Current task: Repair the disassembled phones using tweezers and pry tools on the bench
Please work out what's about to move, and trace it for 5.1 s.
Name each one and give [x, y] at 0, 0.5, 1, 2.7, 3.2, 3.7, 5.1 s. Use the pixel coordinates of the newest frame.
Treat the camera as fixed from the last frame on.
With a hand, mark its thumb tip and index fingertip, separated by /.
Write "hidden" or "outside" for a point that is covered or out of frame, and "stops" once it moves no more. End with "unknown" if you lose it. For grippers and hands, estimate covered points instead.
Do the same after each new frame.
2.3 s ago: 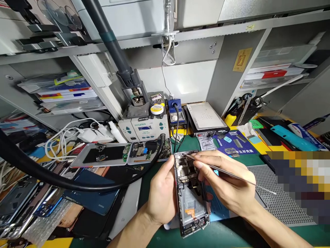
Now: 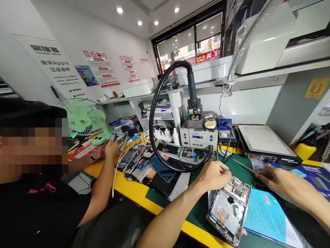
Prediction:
disassembled phone frame with exposed motherboard: [230, 206] [239, 199] hidden [236, 181] [235, 184] [236, 182] [233, 188]
long metal tweezers: hidden [254, 155] [269, 155] [275, 187] [284, 179] [282, 169] [281, 165]
left hand: [229, 177]/[231, 173] [226, 166]/[225, 171] unknown

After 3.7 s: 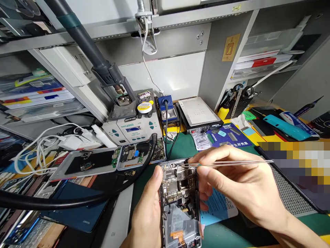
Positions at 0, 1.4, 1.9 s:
long metal tweezers: [229, 163] [225, 151] [224, 151]
left hand: [165, 166]/[189, 160] [165, 157]/[190, 159] [166, 156]/[191, 157]
right hand: [201, 171]/[201, 170] [195, 159]/[198, 159] [195, 159]/[196, 158]

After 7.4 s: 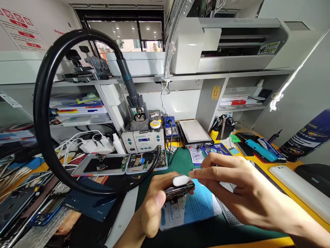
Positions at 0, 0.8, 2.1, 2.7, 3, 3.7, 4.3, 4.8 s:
left hand: [168, 193]/[194, 196] [166, 189]/[192, 195] [167, 192]/[192, 195] [166, 190]/[192, 195] [166, 191]/[192, 196] [165, 187]/[191, 190] [165, 188]/[191, 192] [163, 183]/[190, 189]
right hand: [207, 183]/[189, 180] [205, 182]/[188, 179] [207, 185]/[193, 189] [204, 185]/[191, 185] [205, 187]/[193, 189] [209, 184]/[188, 181] [205, 187]/[192, 185] [205, 184]/[188, 185]

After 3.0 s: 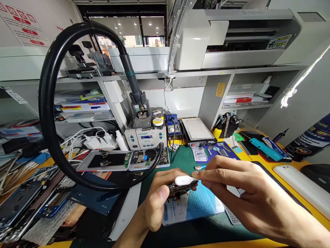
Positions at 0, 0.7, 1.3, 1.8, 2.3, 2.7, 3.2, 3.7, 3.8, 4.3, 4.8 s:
disassembled phone frame with exposed motherboard: [181, 189] [180, 190] [179, 190] [178, 190] [180, 201] [180, 192] [182, 189] [177, 194] [177, 194] [179, 198] [179, 198]
white toothbrush with dark handle: [223, 185] [223, 186] [227, 189] [225, 189] [214, 173] [203, 157] [207, 153] [222, 168] [224, 170] stops
left hand: [170, 188]/[196, 194] [168, 184]/[195, 188] [168, 185]/[195, 190] [167, 180]/[194, 187] [164, 154]/[190, 159] [167, 157]/[195, 179] [165, 157]/[194, 174] [165, 156]/[184, 160] [165, 156]/[185, 163] [171, 157]/[185, 157] [172, 157]/[185, 157]
right hand: [209, 185]/[197, 187] [213, 182]/[192, 178] [209, 185]/[196, 182] [209, 182]/[192, 183] [204, 171]/[191, 166] [198, 164]/[188, 160] [204, 158]/[195, 154] [219, 166]/[218, 172] [220, 168]/[220, 171] [189, 189]/[183, 185] [188, 192]/[183, 190]

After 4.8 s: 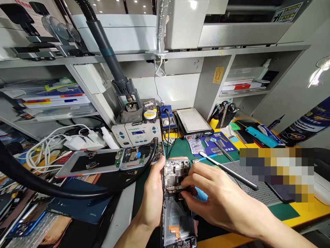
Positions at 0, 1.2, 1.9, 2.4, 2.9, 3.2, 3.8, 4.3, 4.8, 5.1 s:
disassembled phone frame with exposed motherboard: [178, 201] hidden [175, 189] [175, 178] [174, 178] [175, 178] [168, 168] [166, 171] [162, 171] [162, 171]
white toothbrush with dark handle: [228, 170] [228, 170] [228, 170] [228, 170] [228, 170] [228, 170] [228, 170] [230, 179] [176, 210] [180, 206]
right hand: [188, 192]/[182, 191] [187, 179]/[186, 181] [186, 178]/[183, 178] [185, 166]/[181, 164] [184, 167]/[178, 163] [183, 164]/[178, 163] [220, 151]/[219, 151] [233, 182]/[226, 172] [199, 203]/[194, 194] [197, 203]/[194, 192]

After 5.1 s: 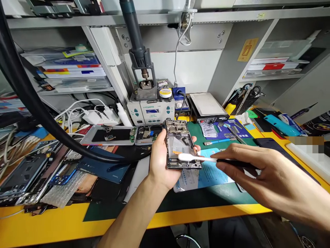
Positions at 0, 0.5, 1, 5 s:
disassembled phone frame with exposed motherboard: [181, 144] [184, 142] [191, 135] [197, 136]
white toothbrush with dark handle: [219, 161] [230, 149] [230, 152] [256, 156]
left hand: [167, 130]/[189, 130] [171, 128]/[193, 125] [192, 146]/[201, 126] [198, 156]/[206, 131]
right hand: [219, 171]/[213, 164] [223, 156]/[219, 155] [212, 148]/[212, 155] [242, 161]/[236, 164]

